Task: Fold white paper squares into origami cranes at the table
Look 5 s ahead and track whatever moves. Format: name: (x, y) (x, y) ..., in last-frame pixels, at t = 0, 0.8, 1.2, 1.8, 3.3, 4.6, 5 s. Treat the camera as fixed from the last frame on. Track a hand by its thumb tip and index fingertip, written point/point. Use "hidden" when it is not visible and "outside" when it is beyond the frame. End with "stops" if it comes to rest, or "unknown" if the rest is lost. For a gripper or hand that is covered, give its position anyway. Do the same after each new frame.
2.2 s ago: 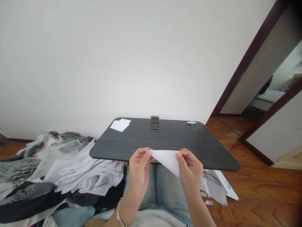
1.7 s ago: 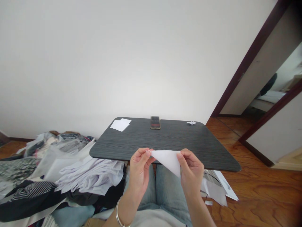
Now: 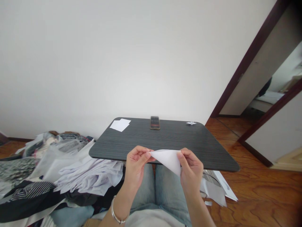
white paper folded into a triangle: (169, 158) (170, 159) (169, 157) (170, 157) (170, 159) (164, 148) (165, 151)
left hand: (151, 153)/(148, 153) (150, 152)/(146, 155) (144, 148)/(146, 147) (150, 151)/(149, 152) (152, 154)/(151, 155) (157, 149)/(155, 154) (160, 152)/(156, 157)
right hand: (178, 153)/(177, 156) (178, 153)/(177, 156) (179, 153)/(178, 155) (179, 154)/(179, 156) (181, 155)/(180, 158) (167, 152)/(166, 147) (174, 147)/(172, 149)

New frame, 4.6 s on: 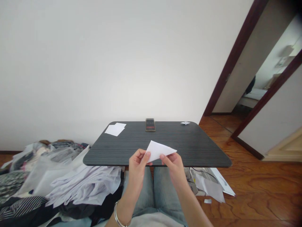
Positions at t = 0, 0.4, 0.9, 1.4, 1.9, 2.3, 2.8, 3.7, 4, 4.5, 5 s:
white paper folded into a triangle: (158, 151) (159, 153) (156, 153) (155, 156) stops
left hand: (151, 152)/(149, 157) (154, 155)/(151, 160) (150, 155)/(148, 160) (157, 158)/(156, 156) (155, 156)/(155, 156) (154, 156)/(155, 157) (155, 156)/(155, 158) (156, 155)/(155, 156) (156, 155)/(155, 154) (156, 155)/(156, 155) (154, 156)/(155, 158)
right hand: (161, 154)/(160, 149) (168, 149)/(166, 150) (166, 147)/(166, 149) (164, 148)/(165, 152) (166, 147)/(166, 150) (169, 146)/(165, 149) (169, 147)/(168, 152) (171, 144)/(166, 153) (164, 148)/(164, 154) (169, 145)/(166, 152) (171, 146)/(169, 149)

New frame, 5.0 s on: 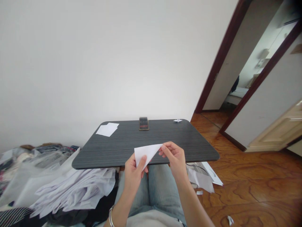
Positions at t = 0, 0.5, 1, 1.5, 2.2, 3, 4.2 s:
white paper folded into a triangle: (146, 154) (147, 155) (147, 157) (148, 157) (148, 158) (146, 162) (147, 164)
left hand: (147, 155)/(147, 158) (147, 157)/(148, 158) (147, 157)/(148, 158) (149, 159)/(149, 160) (148, 159)/(149, 160) (150, 162)/(148, 165) (155, 161)/(152, 164)
right hand: (163, 145)/(161, 148) (162, 146)/(162, 151) (165, 146)/(164, 150) (168, 149)/(164, 151) (164, 155)/(162, 154) (165, 154)/(164, 154) (159, 153)/(162, 158)

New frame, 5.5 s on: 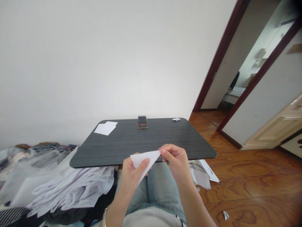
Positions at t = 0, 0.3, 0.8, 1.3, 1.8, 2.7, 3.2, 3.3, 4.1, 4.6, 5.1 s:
white paper folded into a triangle: (144, 161) (144, 160) (144, 160) (143, 160) (143, 158) (146, 146) (146, 151) stops
left hand: (150, 158)/(150, 160) (150, 157)/(149, 159) (151, 157)/(149, 161) (149, 156)/(147, 161) (149, 157)/(146, 157) (134, 148)/(135, 149) (136, 153)/(135, 153) (135, 154)/(136, 155) (148, 165)/(150, 155) stops
right hand: (159, 150)/(159, 152) (159, 151)/(158, 150) (162, 147)/(160, 152) (157, 149)/(157, 156) (153, 151)/(155, 155) (153, 151)/(155, 157) (155, 152)/(153, 152) (155, 152)/(153, 151) (154, 158)/(149, 152) (151, 165)/(150, 155) (152, 165)/(150, 155)

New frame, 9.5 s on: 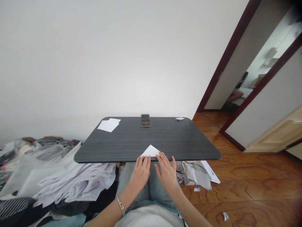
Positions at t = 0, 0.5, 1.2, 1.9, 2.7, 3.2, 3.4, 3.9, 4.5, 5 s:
left hand: (148, 167)/(151, 157) (148, 167)/(151, 157) (145, 166)/(148, 157) (147, 167)/(150, 158) (145, 166)/(148, 157) (140, 167)/(144, 157) (139, 166)/(143, 157) (150, 167)/(153, 158) (151, 165)/(153, 157) (148, 166)/(151, 157)
right hand: (157, 164)/(156, 156) (158, 164)/(157, 156) (161, 163)/(160, 156) (154, 163)/(152, 157) (161, 162)/(158, 157) (167, 162)/(164, 157) (168, 163)/(165, 156) (157, 165)/(154, 157) (157, 162)/(153, 158) (162, 161)/(159, 157)

